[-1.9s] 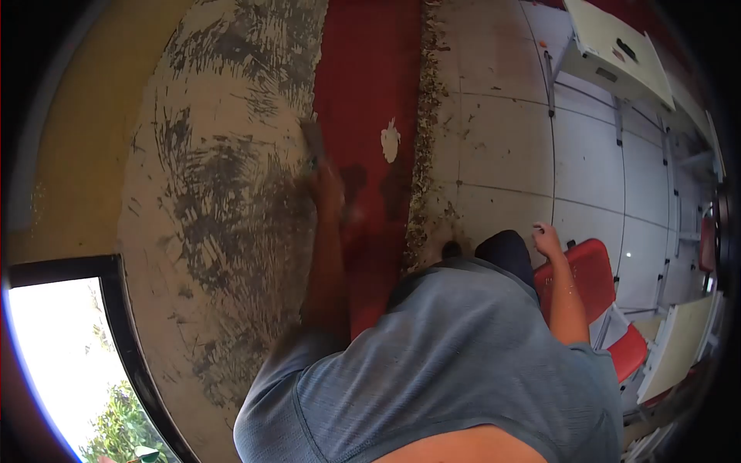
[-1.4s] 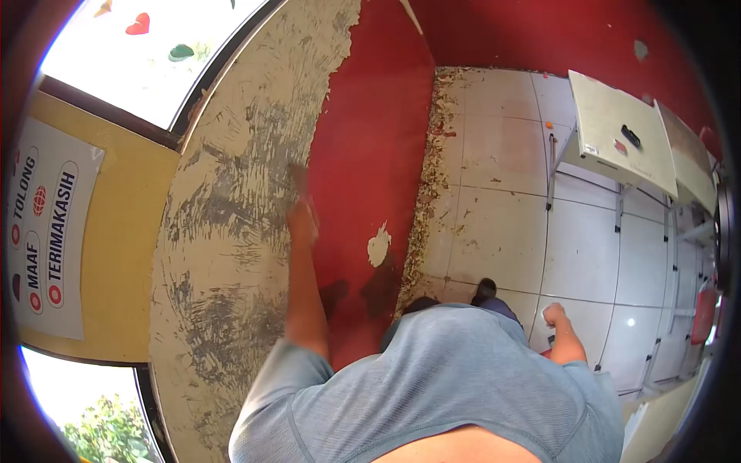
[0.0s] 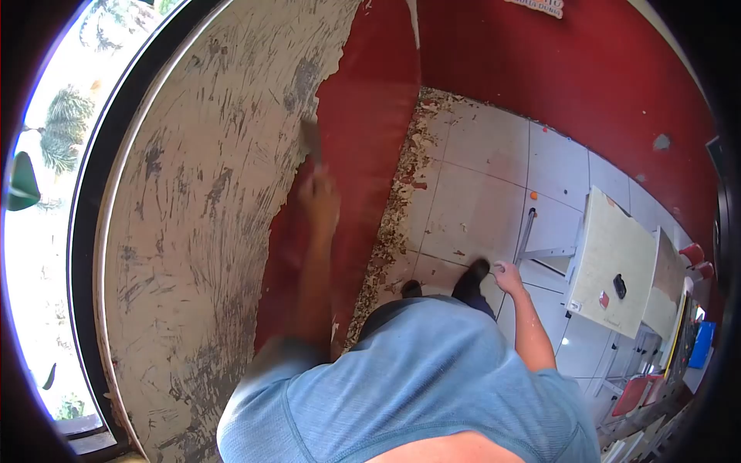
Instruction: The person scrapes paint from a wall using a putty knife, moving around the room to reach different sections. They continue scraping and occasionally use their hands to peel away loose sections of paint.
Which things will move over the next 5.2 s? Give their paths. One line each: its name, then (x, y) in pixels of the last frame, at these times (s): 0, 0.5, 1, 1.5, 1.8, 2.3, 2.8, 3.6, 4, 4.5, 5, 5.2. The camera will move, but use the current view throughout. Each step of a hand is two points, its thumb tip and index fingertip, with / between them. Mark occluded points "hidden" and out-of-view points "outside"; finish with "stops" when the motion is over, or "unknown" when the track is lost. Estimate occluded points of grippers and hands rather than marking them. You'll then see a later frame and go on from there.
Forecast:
metal putty knife with cream handle: (314, 148) (362, 19) outside (407, 4) (407, 9) outside outside outside outside outside outside outside
left hand: (320, 177)/(332, 177) (369, 37)/(376, 42) (395, 8)/(399, 14) (408, 11)/(412, 14) (413, 13)/(419, 17) outside outside outside outside outside outside outside
right hand: (499, 273)/(498, 268) (534, 256)/(533, 257) (532, 144)/(531, 143) (546, 149)/(546, 150) (518, 83)/(517, 84) (481, 6)/(476, 9) outside outside outside outside outside outside

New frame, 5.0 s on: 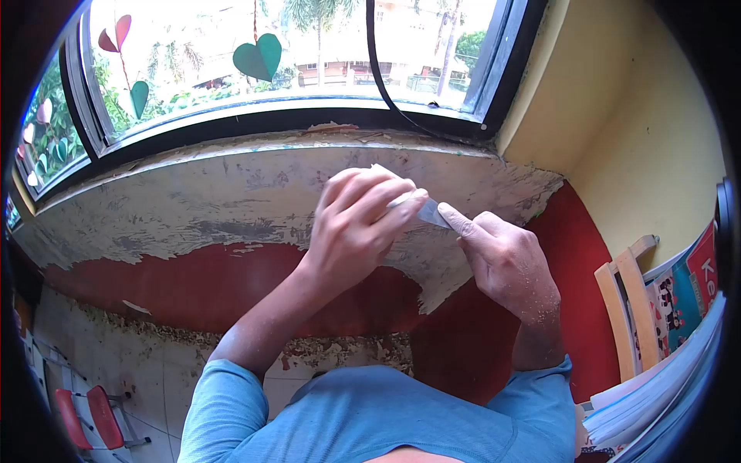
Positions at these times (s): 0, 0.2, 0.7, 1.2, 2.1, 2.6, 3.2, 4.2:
metal putty knife with cream handle: (435, 214) (455, 165) (429, 166) (434, 151) (278, 238) (111, 254) (58, 243) (33, 255)
left hand: (403, 219)/(411, 203) (334, 267)/(320, 254) (280, 404)/(273, 406) (288, 373)/(287, 374) (260, 430)/(261, 434) (210, 436)/(213, 437) (192, 461)/outside (90, 401)/(94, 404)
right hand: (483, 237)/(461, 207) (511, 207)/(484, 173) (495, 191)/(460, 166) (474, 158)/(442, 148) (309, 259)/(299, 235) (126, 263)/(119, 248) (67, 248)/(64, 241) (34, 263)/(34, 256)

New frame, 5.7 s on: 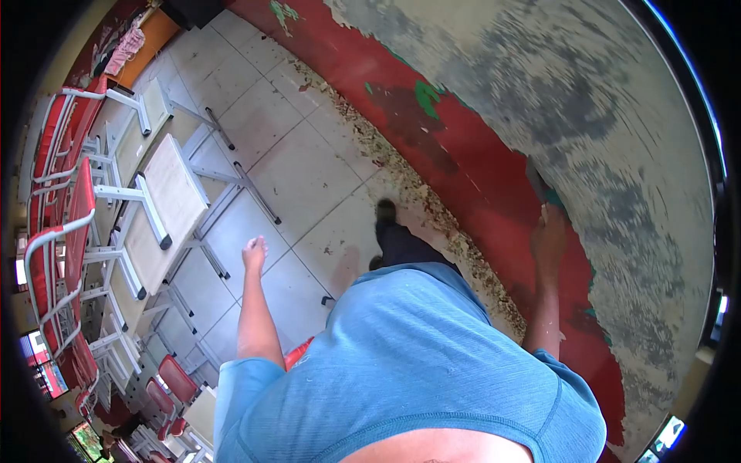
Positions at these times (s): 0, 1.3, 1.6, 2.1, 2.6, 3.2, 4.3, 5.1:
metal putty knife with cream handle: (541, 193) outside outside outside outside (269, 21) (323, 20) (325, 18)
left hand: (263, 237)/(265, 241) (186, 91)/(186, 91) outside outside outside (270, 7)/(269, 19) (326, 21)/(320, 23) (326, 21)/(321, 20)
right hand: (544, 214)/(549, 203) outside outside outside outside (255, 21)/(269, 26) (302, 18)/(314, 22) (305, 16)/(315, 18)

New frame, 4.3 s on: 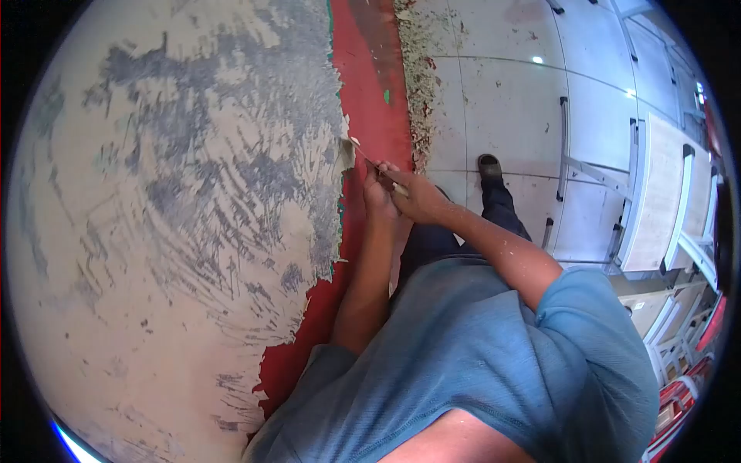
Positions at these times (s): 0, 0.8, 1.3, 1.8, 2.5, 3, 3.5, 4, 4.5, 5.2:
metal putty knife with cream handle: (370, 163) (365, 158) (365, 159) (364, 155) (359, 132) (355, 123) (353, 121) (353, 120) (356, 116) (350, 112)
left hand: (366, 167)/(377, 169) (366, 164)/(371, 168) (367, 159)/(373, 165) (361, 148)/(371, 152) (352, 132)/(365, 134) (350, 126)/(361, 130) (350, 121)/(358, 127) (344, 115)/(357, 119) stops
right hand: (397, 191)/(385, 167) (391, 183)/(379, 166) (395, 182)/(381, 165) (390, 171)/(376, 151) (390, 161)/(373, 137) (387, 154)/(369, 132) (389, 150)/(371, 130) (389, 141)/(367, 120) (388, 140)/(370, 114) (386, 145)/(369, 125)

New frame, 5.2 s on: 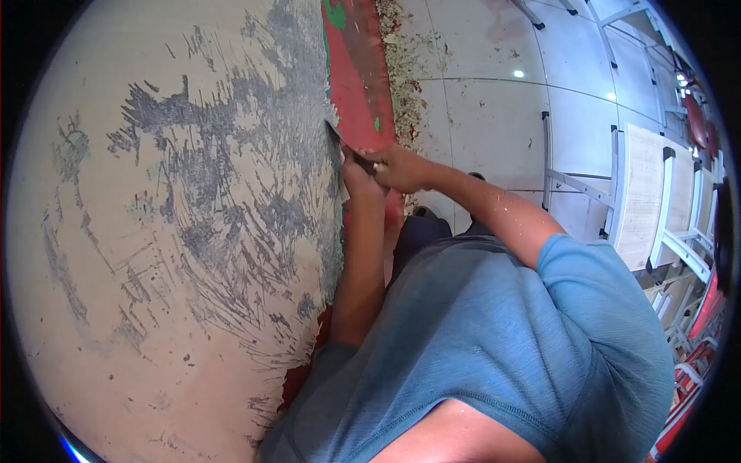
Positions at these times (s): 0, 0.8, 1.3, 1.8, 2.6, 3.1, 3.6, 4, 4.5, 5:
metal putty knife with cream handle: (350, 149) (450, 160) (533, 198) (580, 226) (560, 192) (381, 117) (340, 115) (342, 105) stops
left hand: (346, 149)/(360, 151) (396, 153)/(411, 150) (416, 250)/(415, 248) (474, 246)/(468, 243) (467, 226)/(468, 228) (373, 111)/(392, 105) (332, 116)/(345, 116) (331, 105)/(343, 107) stops
right hand: (384, 181)/(367, 162) (464, 191)/(458, 166) (548, 316)/(548, 311) (585, 243)/(581, 229) (564, 203)/(557, 196) (411, 143)/(397, 115) (368, 137)/(355, 113) (374, 125)/(359, 105) (377, 123)/(362, 111) (378, 120)/(362, 107)

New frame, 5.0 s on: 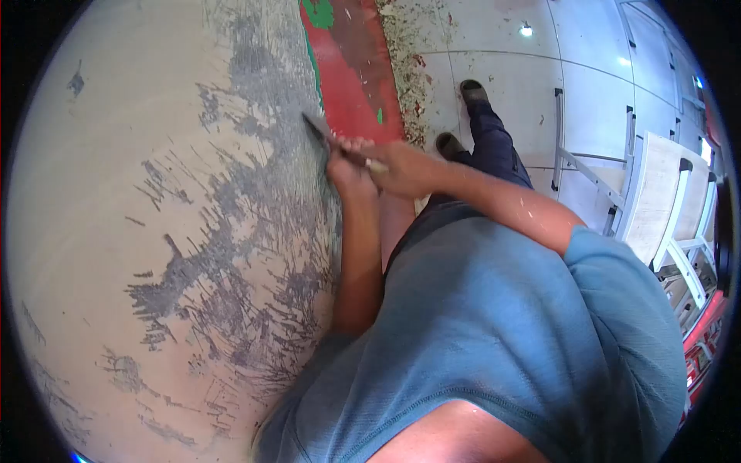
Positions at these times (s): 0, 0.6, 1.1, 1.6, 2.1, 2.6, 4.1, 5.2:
metal putty knife with cream handle: (339, 146) (345, 143) (343, 146) (365, 124) (352, 181) (344, 159) (364, 131) (366, 163)
left hand: (330, 138)/(343, 145) (333, 138)/(346, 144) (331, 140)/(345, 147) (342, 125)/(362, 118) (350, 171)/(372, 164) (337, 152)/(353, 158) (346, 128)/(364, 132) (343, 156)/(367, 157)
right hand: (380, 172)/(362, 154) (385, 173)/(365, 157) (382, 169)/(363, 154) (403, 153)/(385, 133) (391, 213)/(374, 178) (383, 191)/(357, 158) (400, 167)/(373, 143) (406, 186)/(393, 177)

